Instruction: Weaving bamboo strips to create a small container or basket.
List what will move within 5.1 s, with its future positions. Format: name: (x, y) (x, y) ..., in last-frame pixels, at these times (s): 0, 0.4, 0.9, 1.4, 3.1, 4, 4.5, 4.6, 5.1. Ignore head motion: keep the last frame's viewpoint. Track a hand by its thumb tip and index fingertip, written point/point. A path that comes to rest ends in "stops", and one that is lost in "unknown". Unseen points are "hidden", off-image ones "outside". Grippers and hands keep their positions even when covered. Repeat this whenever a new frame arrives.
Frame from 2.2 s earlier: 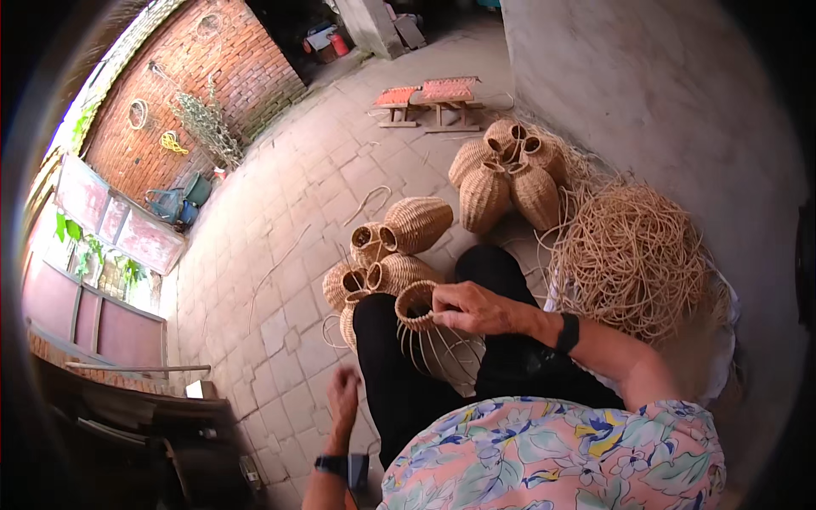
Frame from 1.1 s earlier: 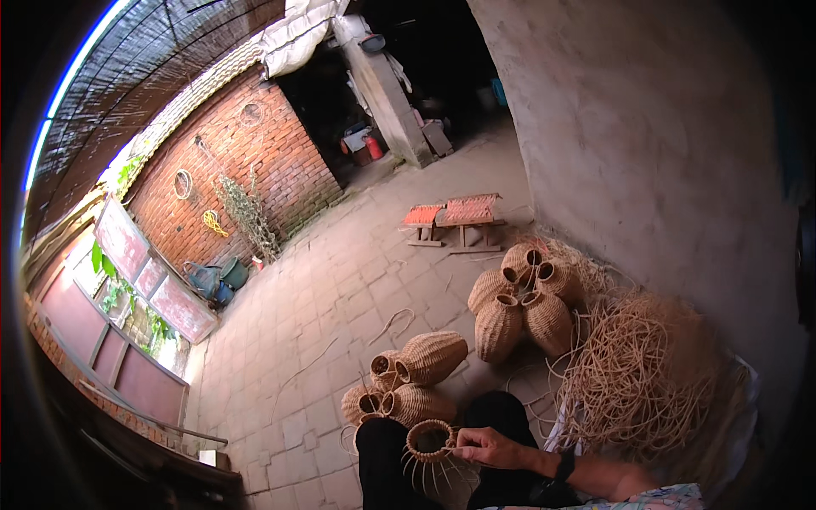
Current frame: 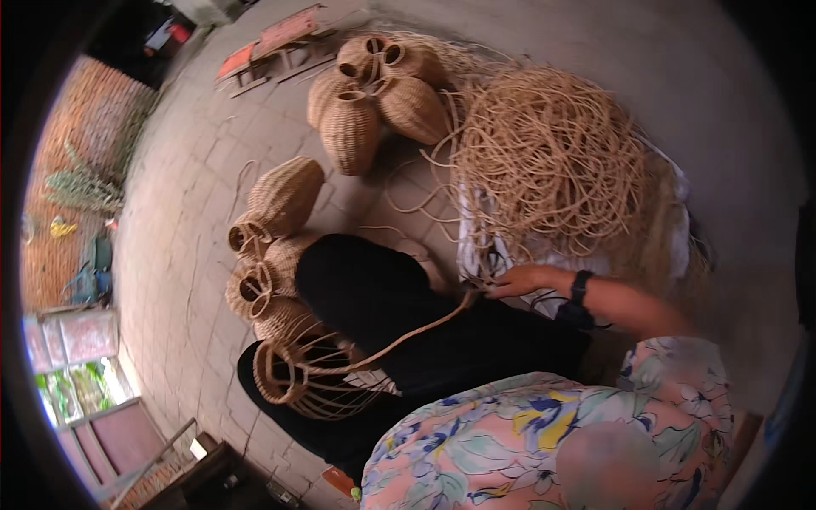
unfinished woven basket with loose spokes: (291, 374) (291, 374) (291, 374) (291, 374) (291, 374) (310, 385) (305, 389) (305, 390) (295, 385)
twisted straw weaving cord: (408, 335) (403, 345) (433, 317) (463, 319) (398, 323) (325, 224) (332, 331) (332, 331) (385, 198)
left hand: (331, 375)/(324, 363) (353, 375)/(345, 363) (320, 349)/(311, 336) (294, 323)/(284, 313) (288, 421)/(279, 416) (333, 394)/(322, 390) (324, 397)/(317, 388) (324, 395)/(317, 386) (311, 393)/(307, 381)
right hand: (486, 297)/(495, 296) (492, 294)/(486, 296) (527, 340)/(534, 335) (532, 320)/(534, 321) (417, 299)/(421, 283) outside/(256, 16) (365, 219)/(346, 202) (292, 306)/(291, 289) (548, 59)/(554, 64)

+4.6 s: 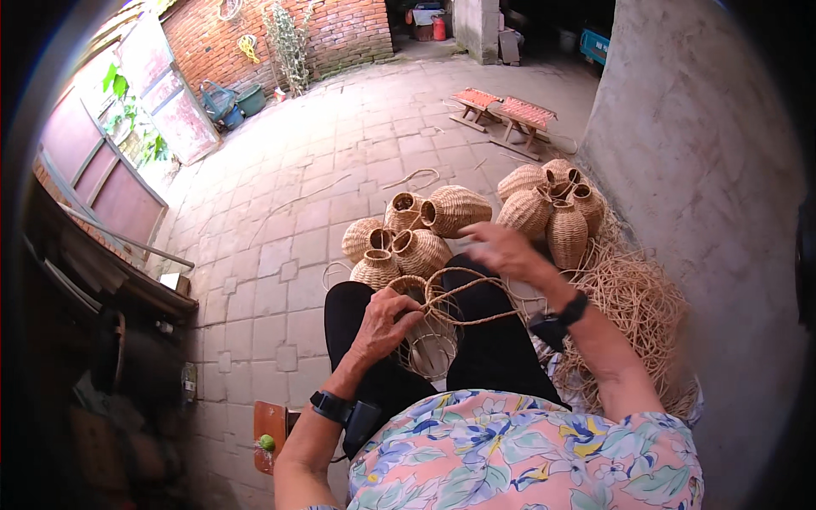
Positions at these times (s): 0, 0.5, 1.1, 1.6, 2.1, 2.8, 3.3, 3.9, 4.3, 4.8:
twisted straw weaving cord: (474, 283) (513, 266) (454, 314) (465, 306) (433, 322) (431, 299) (430, 299) (431, 295) (432, 293) (457, 283)
left hand: (419, 317)/(416, 310) (417, 306)/(416, 300) (402, 316)/(402, 304) (395, 307)/(402, 304) (412, 309)/(407, 307) (413, 302)/(405, 299) (412, 296)/(405, 294) (415, 292)/(412, 295) (420, 291)/(417, 292) (421, 292)/(423, 282)
right hand: (469, 248)/(470, 242) (665, 251)/(666, 257) (437, 288)/(441, 284) (503, 270)/(501, 258) (448, 337)/(440, 329) (427, 304)/(433, 297) (437, 304)/(440, 298) (439, 303)/(442, 295) (441, 323)/(436, 314) (427, 314)/(430, 312)

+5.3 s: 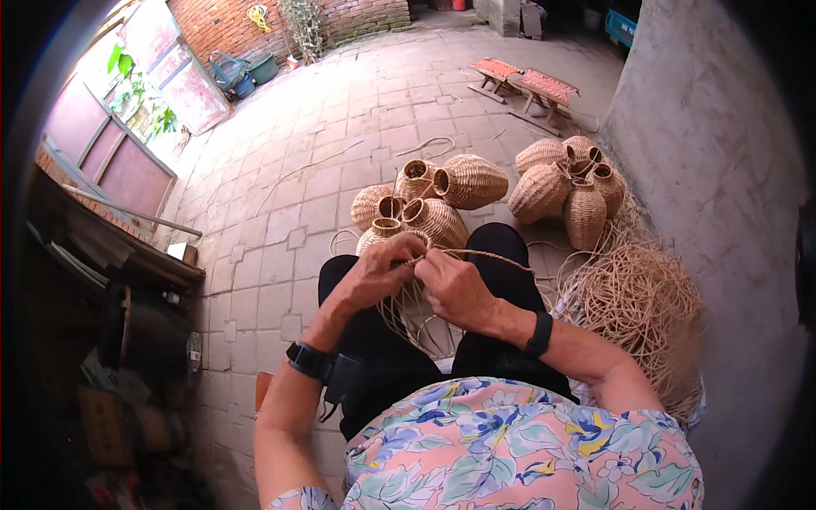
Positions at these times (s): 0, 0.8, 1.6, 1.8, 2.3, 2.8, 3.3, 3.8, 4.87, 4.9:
twisted straw weaving cord: (469, 252) (467, 251) (492, 278) (485, 273) (466, 291) (484, 277) (472, 281) (486, 284) (467, 279) (464, 279)
left hand: (420, 272)/(422, 254) (417, 268)/(419, 255) (419, 260)/(417, 249) (424, 257)/(420, 242) (428, 255)/(427, 249) (423, 259)/(420, 252) (416, 270)/(415, 266) stops
right hand: (426, 285)/(424, 277) (433, 281)/(433, 272) (562, 279)/(564, 285) (521, 247)/(521, 246) (484, 302)/(492, 303) (596, 298)/(603, 298) (500, 289)/(511, 291) (536, 263)/(537, 254) (503, 281)/(499, 273) (480, 286)/(476, 279)

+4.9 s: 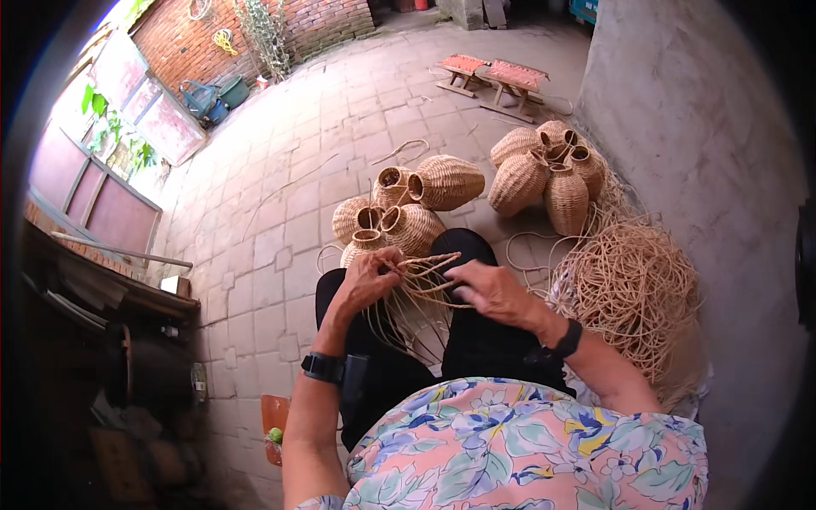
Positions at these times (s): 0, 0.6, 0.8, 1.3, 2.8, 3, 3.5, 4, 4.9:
twisted straw weaving cord: (444, 284) (474, 306) (478, 303) (430, 292) (423, 282) (423, 284) (412, 288) (363, 289) (395, 283)
left hand: (395, 277)/(395, 273) (393, 272)/(402, 261) (385, 258)/(395, 246) (395, 278)/(399, 265) (406, 287)/(408, 269) (407, 286)/(404, 263) (385, 273)/(375, 254) (269, 271)/(256, 251) (332, 279)/(334, 278)
right hand: (461, 290)/(457, 283) (628, 283)/(630, 293) (654, 303)/(660, 309) (438, 314)/(441, 297) (431, 287)/(437, 288) (425, 288)/(431, 288) (429, 297)/(419, 290) (416, 307)/(414, 310) (427, 327)/(423, 326)

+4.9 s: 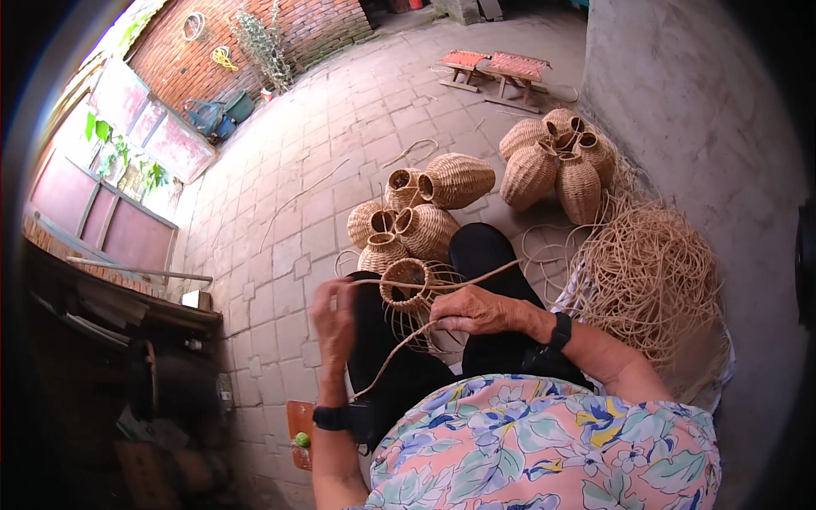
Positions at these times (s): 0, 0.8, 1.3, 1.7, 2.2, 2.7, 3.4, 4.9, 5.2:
twisted straw weaving cord: (408, 286) (405, 292) (398, 296) (402, 296) (420, 325) (432, 326) (435, 331) (396, 311) (390, 312)
left hand: (347, 287)/(349, 286) (365, 304)/(366, 299) (276, 361)/(264, 351) (348, 320)/(345, 308) (411, 295)/(412, 287) (410, 285)/(415, 276) (407, 294)/(402, 276) (407, 291)/(416, 261) (393, 283)/(399, 271)
right hand: (442, 327)/(438, 326) (439, 325)/(437, 325) (436, 326)/(434, 326) (438, 327)/(434, 325) (439, 327)/(437, 327) (449, 284)/(444, 282) (441, 286)/(437, 278) (424, 297)/(425, 291) (428, 299)/(427, 287)

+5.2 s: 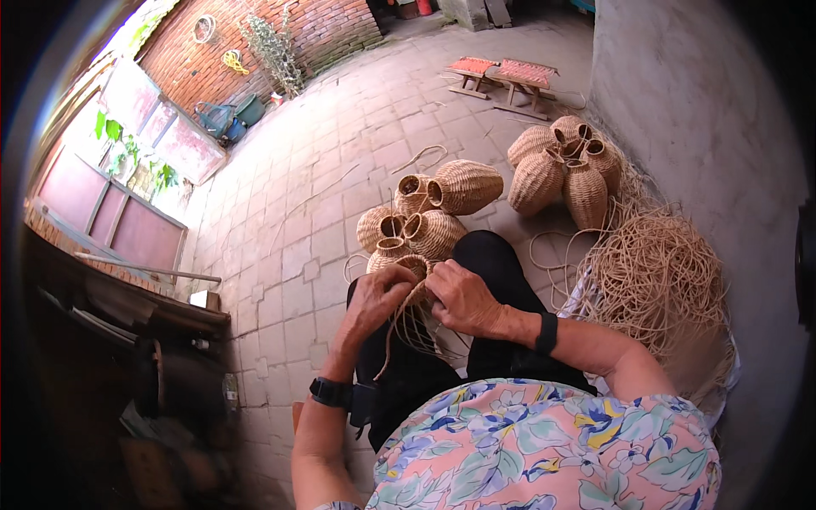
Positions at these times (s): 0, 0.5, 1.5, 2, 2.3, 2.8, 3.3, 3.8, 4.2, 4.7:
twisted straw weaving cord: (399, 314) (418, 323) (406, 305) (424, 288) (452, 300) (453, 315) (455, 315) (446, 302) (453, 325) (493, 301)
left hand: (402, 286)/(409, 274) (422, 289)/(421, 288) (433, 355)/(442, 339) (427, 291)/(426, 282) (424, 285)/(423, 278) (423, 290)/(426, 282) (422, 286)/(421, 277) stops
right hand: (437, 303)/(435, 291) (436, 299)/(436, 287) (438, 295)/(440, 284) (439, 298)/(440, 289) (480, 318)/(474, 301) (481, 333)/(485, 325) (480, 336)/(484, 329) (457, 309)/(462, 297) (468, 322)/(479, 316) (538, 297)/(539, 284)

